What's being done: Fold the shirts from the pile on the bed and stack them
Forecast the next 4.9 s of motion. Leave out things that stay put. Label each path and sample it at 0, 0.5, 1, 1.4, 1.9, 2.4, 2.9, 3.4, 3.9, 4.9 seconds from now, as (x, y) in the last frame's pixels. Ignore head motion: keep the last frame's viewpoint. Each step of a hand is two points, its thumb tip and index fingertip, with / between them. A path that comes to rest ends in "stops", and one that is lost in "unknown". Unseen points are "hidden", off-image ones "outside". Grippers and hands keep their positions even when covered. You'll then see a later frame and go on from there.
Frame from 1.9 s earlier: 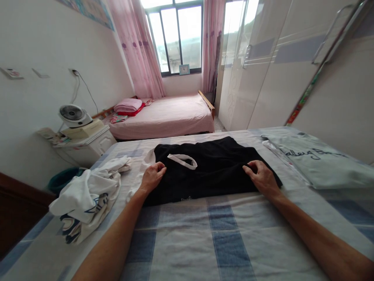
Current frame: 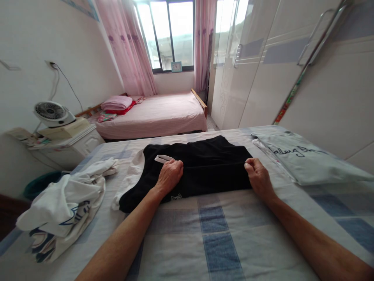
left hand: (182, 166)/(182, 169) (187, 169)/(183, 172) (212, 199)/(214, 177) (212, 200)/(213, 177) (167, 199)/(168, 180) (154, 166)/(159, 159) (168, 168)/(171, 166) (163, 163)/(165, 163) (160, 168)/(163, 158) (155, 166)/(160, 165)
right hand: (245, 164)/(245, 164) (240, 163)/(237, 159) (241, 164)/(238, 159) (221, 182)/(218, 168) (225, 179)/(223, 165) (204, 166)/(201, 161) (184, 169)/(183, 168) (181, 169)/(181, 171) (183, 167)/(184, 163) (186, 170)/(181, 168)

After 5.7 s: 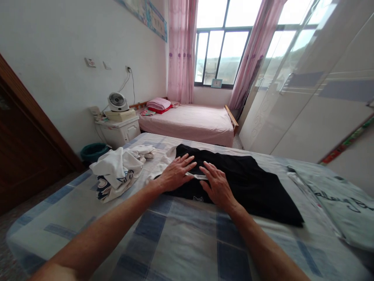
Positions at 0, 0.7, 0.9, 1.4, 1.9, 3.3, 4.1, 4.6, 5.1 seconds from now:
black shirt with white collar: (222, 180) (216, 181) (211, 182) (212, 184) (210, 184) (215, 185) (220, 184) (216, 183) (210, 182)
left hand: (189, 175)/(194, 165) (179, 147)/(179, 148) (184, 146)/(181, 148) (181, 144)/(181, 145) (183, 145)/(183, 147) (185, 147)/(182, 146) (186, 163)/(180, 169) (188, 173)/(189, 172) (190, 173)/(192, 169)
right hand: (203, 182)/(200, 173) (251, 158)/(251, 157) (247, 157)/(250, 156) (252, 155)/(253, 156) (248, 158)/(248, 156) (255, 158)/(252, 158) (274, 179)/(267, 175) (215, 157)/(217, 165) (215, 155)/(217, 160)

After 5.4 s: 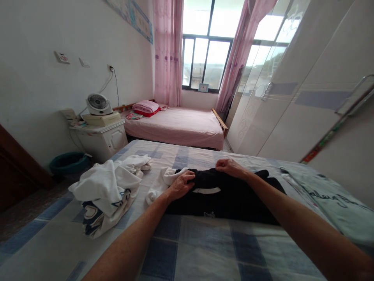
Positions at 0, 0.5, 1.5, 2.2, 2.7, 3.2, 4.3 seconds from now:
left hand: (194, 184)/(200, 183) (190, 189)/(196, 192) (175, 170)/(172, 176) (170, 162)/(169, 157) (178, 169)/(182, 169) (171, 164)/(172, 163) (190, 173)/(190, 168)
right hand: (216, 168)/(219, 170) (222, 169)/(219, 163) (273, 193)/(267, 184) (272, 181)/(268, 180) (269, 189)/(259, 179) (277, 190)/(271, 186) (258, 183)/(256, 175)

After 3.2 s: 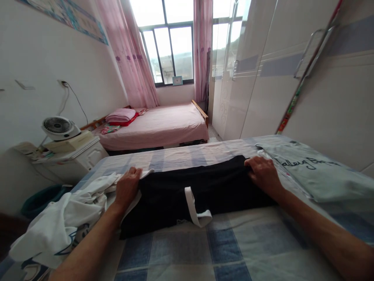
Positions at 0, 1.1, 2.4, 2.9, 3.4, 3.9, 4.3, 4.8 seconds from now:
left hand: (139, 177)/(142, 174) (164, 179)/(166, 173) (168, 179)/(168, 176) (169, 180)/(163, 167) (181, 189)/(185, 177) (187, 196)/(183, 180) (187, 196)/(182, 180) (184, 194)/(187, 186)
right hand: (251, 172)/(245, 169) (234, 168)/(233, 160) (195, 171)/(195, 170) (196, 177)/(198, 163) (192, 186)/(189, 173) (234, 171)/(228, 166) (244, 169)/(246, 172) (247, 169)/(249, 172)

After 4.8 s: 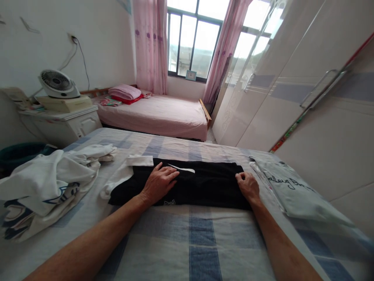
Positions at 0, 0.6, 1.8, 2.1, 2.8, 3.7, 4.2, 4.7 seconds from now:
black shirt with white collar: (184, 183) (189, 184) (188, 185) (190, 185) (191, 184) (212, 172) (222, 185) (222, 185)
left hand: (176, 180)/(180, 174) (170, 169)/(173, 169) unknown
right hand: (238, 174)/(238, 177) (236, 170)/(236, 170) (181, 193)/(181, 177) (196, 187)/(196, 173) (176, 193)/(179, 174) (240, 161)/(229, 157) (251, 176)/(249, 171) (250, 176)/(246, 168)

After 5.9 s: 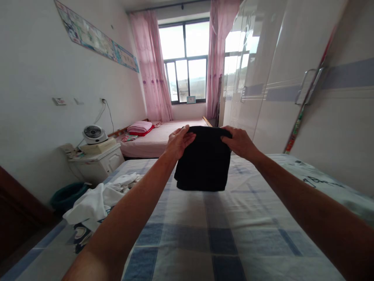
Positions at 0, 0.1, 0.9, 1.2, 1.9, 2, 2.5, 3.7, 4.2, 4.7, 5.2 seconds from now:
black shirt with white collar: (203, 158) (204, 151) (206, 194) (206, 194) (207, 197) (207, 196) (203, 193) (203, 193) (209, 194) (205, 193) (205, 194)
left hand: (189, 124)/(186, 128) (187, 125)/(185, 130) (189, 193)/(186, 197) (193, 187)/(191, 195) (186, 205)/(185, 211) (186, 206)/(185, 213) (177, 215)/(178, 216) (177, 210)/(179, 212) (202, 193)/(203, 182) (188, 182)/(188, 178) (196, 180)/(196, 177)
right hand: (223, 137)/(217, 132) (222, 139)/(215, 131) (223, 197)/(219, 193) (219, 201)/(214, 194) (203, 182)/(201, 177) (194, 177)/(194, 173) (191, 167)/(193, 169) (192, 159)/(193, 161) (212, 171)/(213, 163) (224, 220)/(219, 209) (221, 207)/(216, 201)

